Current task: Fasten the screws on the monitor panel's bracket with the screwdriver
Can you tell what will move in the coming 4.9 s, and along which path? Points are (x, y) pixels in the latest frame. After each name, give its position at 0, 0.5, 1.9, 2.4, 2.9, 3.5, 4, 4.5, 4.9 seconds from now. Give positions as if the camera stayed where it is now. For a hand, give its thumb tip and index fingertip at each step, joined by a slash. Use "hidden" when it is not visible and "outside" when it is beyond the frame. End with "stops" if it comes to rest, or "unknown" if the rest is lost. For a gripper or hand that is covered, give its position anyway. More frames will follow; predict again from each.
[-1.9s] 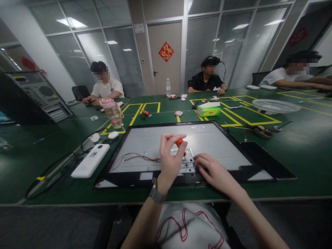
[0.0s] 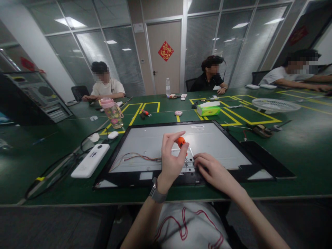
left hand: (185, 143)/(185, 134) (186, 143)/(187, 137) (178, 142)/(184, 136) (176, 141)/(183, 133) (178, 142)/(181, 130) (177, 142)/(183, 134) (183, 142)/(187, 137) (175, 142)/(184, 135) (177, 141)/(181, 134)

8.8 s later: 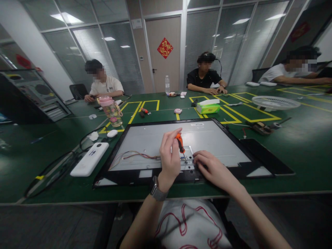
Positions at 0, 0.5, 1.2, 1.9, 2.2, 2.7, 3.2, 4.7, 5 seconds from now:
left hand: (175, 139)/(182, 130) (185, 139)/(184, 135) (179, 140)/(184, 132) (184, 140)/(185, 136) (179, 138)/(181, 134) (175, 138)/(180, 128) (172, 137)/(179, 131) (171, 137)/(176, 128) (181, 138)/(180, 135)

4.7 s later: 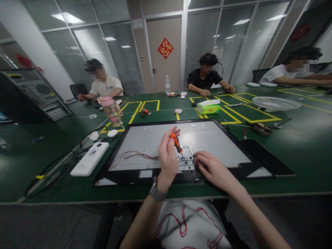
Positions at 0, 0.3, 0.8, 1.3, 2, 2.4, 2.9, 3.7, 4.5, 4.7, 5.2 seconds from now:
left hand: (171, 137)/(177, 128) (182, 138)/(180, 135) (180, 137)/(180, 134) (181, 138)/(183, 134) (185, 140)/(184, 135) (183, 139)/(184, 135) (182, 139)/(185, 138) (181, 138)/(185, 133) (180, 139)/(183, 133) (174, 138)/(181, 130) (180, 138)/(179, 129)

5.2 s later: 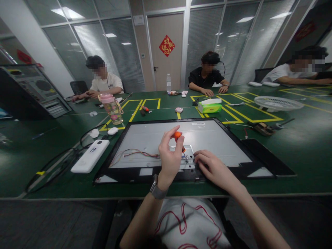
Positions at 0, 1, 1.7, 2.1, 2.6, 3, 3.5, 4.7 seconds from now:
left hand: (180, 136)/(180, 127) (175, 135)/(180, 130) (179, 135)/(182, 133) (171, 135)/(178, 128) (173, 135)/(178, 126) (170, 136)/(178, 128) (186, 138)/(184, 134) (174, 134)/(180, 130)

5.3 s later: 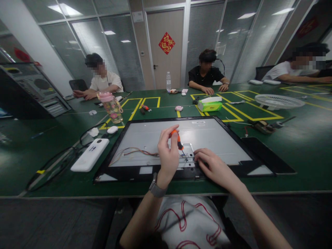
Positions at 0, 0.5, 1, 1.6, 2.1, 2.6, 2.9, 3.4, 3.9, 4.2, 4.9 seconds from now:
left hand: (175, 132)/(178, 127) (179, 134)/(181, 127) (171, 135)/(179, 127) (170, 135)/(180, 128) (180, 134)/(181, 132) (178, 134)/(179, 126) (180, 134)/(181, 132) (175, 134)/(181, 128) (173, 134)/(181, 129) (181, 135)/(183, 133) (174, 133)/(181, 126)

